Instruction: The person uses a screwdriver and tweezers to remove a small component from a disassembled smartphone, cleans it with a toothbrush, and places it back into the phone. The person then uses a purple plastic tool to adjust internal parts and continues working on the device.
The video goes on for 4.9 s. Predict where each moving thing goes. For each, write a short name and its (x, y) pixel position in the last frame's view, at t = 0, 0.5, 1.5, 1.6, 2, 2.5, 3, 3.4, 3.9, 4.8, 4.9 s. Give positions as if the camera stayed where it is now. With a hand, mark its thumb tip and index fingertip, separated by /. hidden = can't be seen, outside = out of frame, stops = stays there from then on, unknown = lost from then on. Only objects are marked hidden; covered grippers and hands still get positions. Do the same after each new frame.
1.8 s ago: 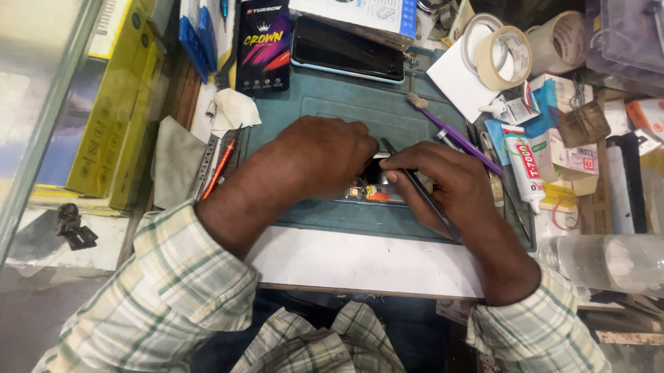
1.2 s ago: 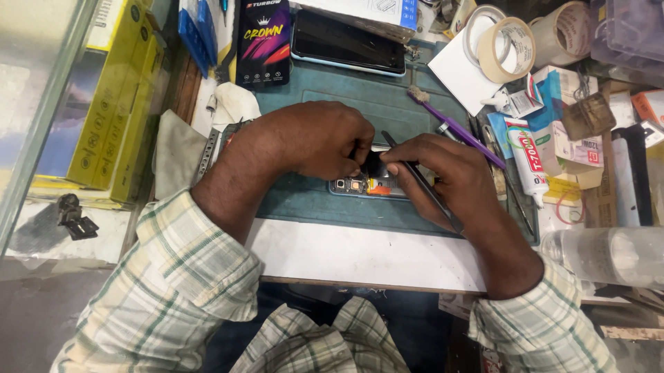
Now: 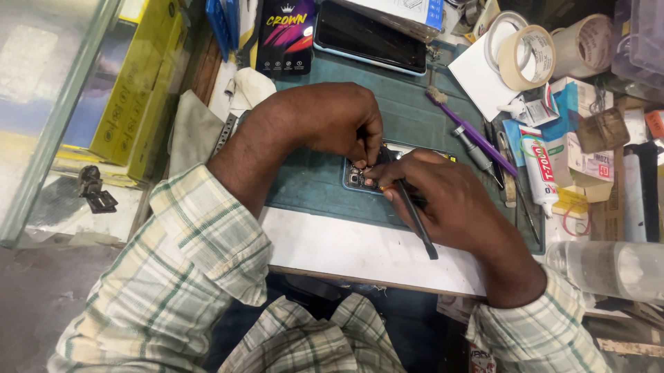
black plastic pry tool: (412, 210) (395, 225) (413, 217) (414, 214) (410, 214) (452, 178) (447, 133) (448, 103) (467, 122) (438, 163) (437, 163)
left hand: (361, 164)/(369, 161) (360, 163)/(368, 160) (362, 158)/(367, 150) (361, 158)/(364, 148) (360, 160)/(363, 152) (340, 156)/(335, 138) (340, 157)/(332, 138) (334, 157)/(326, 136) (333, 146)/(326, 129) (349, 131)/(342, 122) (347, 130)/(342, 122)
right hand: (387, 196)/(382, 178) (375, 205)/(373, 194) (389, 201)/(394, 193) (391, 197)/(397, 191) (388, 197)/(392, 189) (406, 177)/(397, 163) (432, 138)/(422, 131) (432, 112)/(425, 109) (455, 135)/(448, 135) (398, 181)/(400, 168) (397, 178)/(399, 163)

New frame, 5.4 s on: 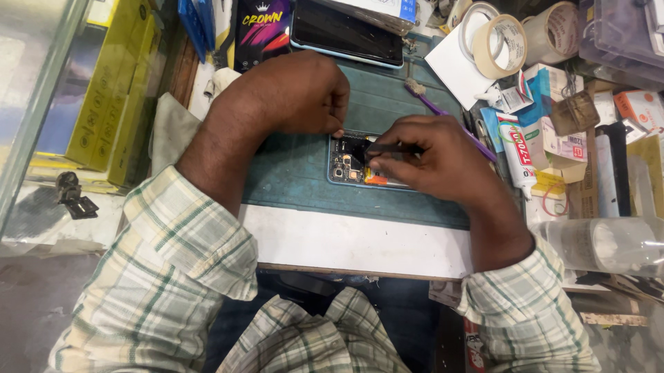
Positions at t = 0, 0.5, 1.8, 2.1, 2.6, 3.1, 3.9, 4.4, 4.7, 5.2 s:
black plastic pry tool: (415, 150) (393, 166) (370, 151) (370, 150) (370, 149) (375, 150) stops
left hand: (338, 132)/(334, 121) (332, 131)/(322, 121) (330, 128)/(323, 120) (330, 128)/(323, 120) (329, 124)/(327, 120) stops
right hand: (374, 168)/(375, 151) (362, 180)/(359, 164) (356, 175)/(363, 169) (350, 173)/(357, 171) (355, 176)/(363, 173) stops

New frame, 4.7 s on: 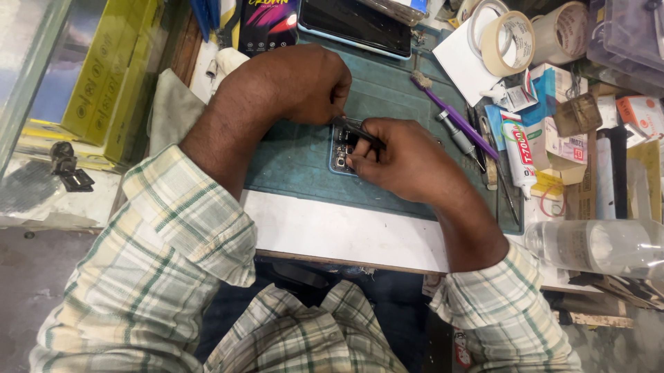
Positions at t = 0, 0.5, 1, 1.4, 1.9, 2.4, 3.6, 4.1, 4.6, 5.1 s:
black plastic pry tool: (373, 140) (377, 138) (375, 140) (381, 142) (384, 143) (378, 151) (390, 107) (390, 107) (381, 106) (380, 106)
left hand: (331, 109)/(331, 107) (333, 109)/(331, 107) (335, 112)/(332, 108) (336, 119)/(329, 109) (335, 119)/(327, 109) (336, 118)/(333, 109) (328, 141)/(316, 111) (329, 142)/(317, 113) (328, 141)/(319, 112) (328, 159)/(319, 114)
right hand: (352, 165)/(362, 164) (352, 161)/(366, 163) (353, 162)/(365, 161) (358, 166)/(362, 164) (365, 167)/(365, 158) (362, 162)/(367, 153) (373, 111)/(370, 122) (371, 110)/(368, 122) (365, 104)/(369, 127) (365, 102)/(368, 126)

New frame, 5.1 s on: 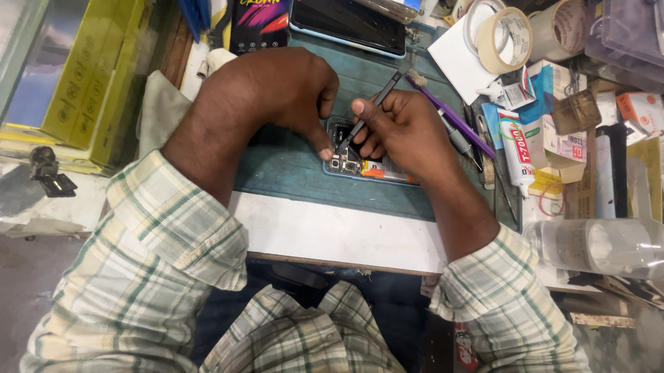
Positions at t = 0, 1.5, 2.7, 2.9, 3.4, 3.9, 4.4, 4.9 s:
black plastic pry tool: (373, 106) (431, 96) (444, 96) (442, 95) (440, 93) (439, 93) (459, 65) (404, 112)
small square camera module: (334, 164) (385, 95) (397, 84) (397, 84) (400, 83) (400, 82) (381, 64) (382, 62)
purple toothbrush: (451, 116) (451, 116) (451, 116) (451, 116) (451, 116) (451, 116) (451, 116) (442, 100)
left hand: (321, 160)/(312, 114) (370, 92)/(373, 86) (381, 87)/(382, 89) (383, 89)/(383, 91) (386, 89)/(383, 91) (387, 88)/(390, 87) (363, 68)/(364, 69) (367, 67)/(366, 68)
right hand: (358, 102)/(362, 126) (381, 113)/(392, 96) (394, 97)/(405, 81) (395, 97)/(403, 81) (395, 97)/(405, 81) (395, 96)/(405, 77) (452, 70)/(442, 61) (416, 101)/(418, 88)

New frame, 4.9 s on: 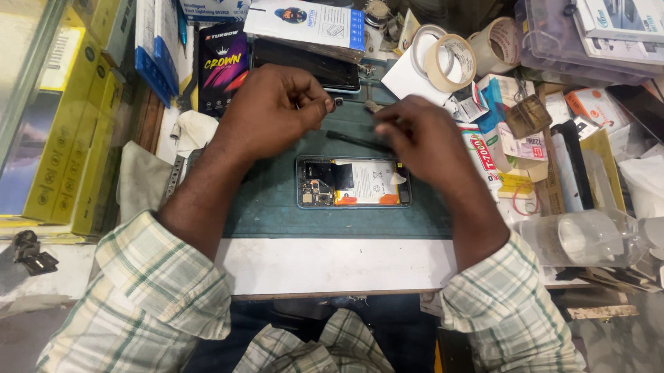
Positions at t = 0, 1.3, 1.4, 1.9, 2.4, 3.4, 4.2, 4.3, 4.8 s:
purple toothbrush: (399, 126) (393, 119) stops
right hand: (378, 130)/(378, 118) (378, 120)/(390, 111) (381, 115)/(392, 109) (378, 120)/(389, 112) (382, 114)/(394, 107) stops

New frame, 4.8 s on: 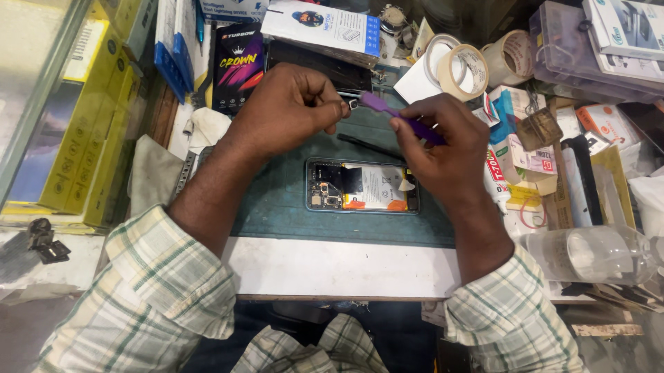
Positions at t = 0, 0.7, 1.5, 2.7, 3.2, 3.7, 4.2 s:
small square camera module: (353, 104) (350, 106) (350, 105) (373, 127) (375, 127) stops
purple toothbrush: (412, 122) (404, 128) (406, 127) (423, 141) (422, 138) (428, 138) (431, 135)
left hand: (341, 109)/(333, 121) (343, 112)/(333, 123) (340, 113)/(333, 123) (368, 131)/(366, 133) (371, 128)/(365, 134) (369, 133)/(368, 134) (371, 132)/(371, 132)
right hand: (395, 120)/(408, 114) (389, 128)/(401, 120) (391, 126)/(402, 120) (378, 138)/(375, 124) (374, 141)/(378, 117) (377, 140)/(384, 125) (384, 136)/(387, 121)

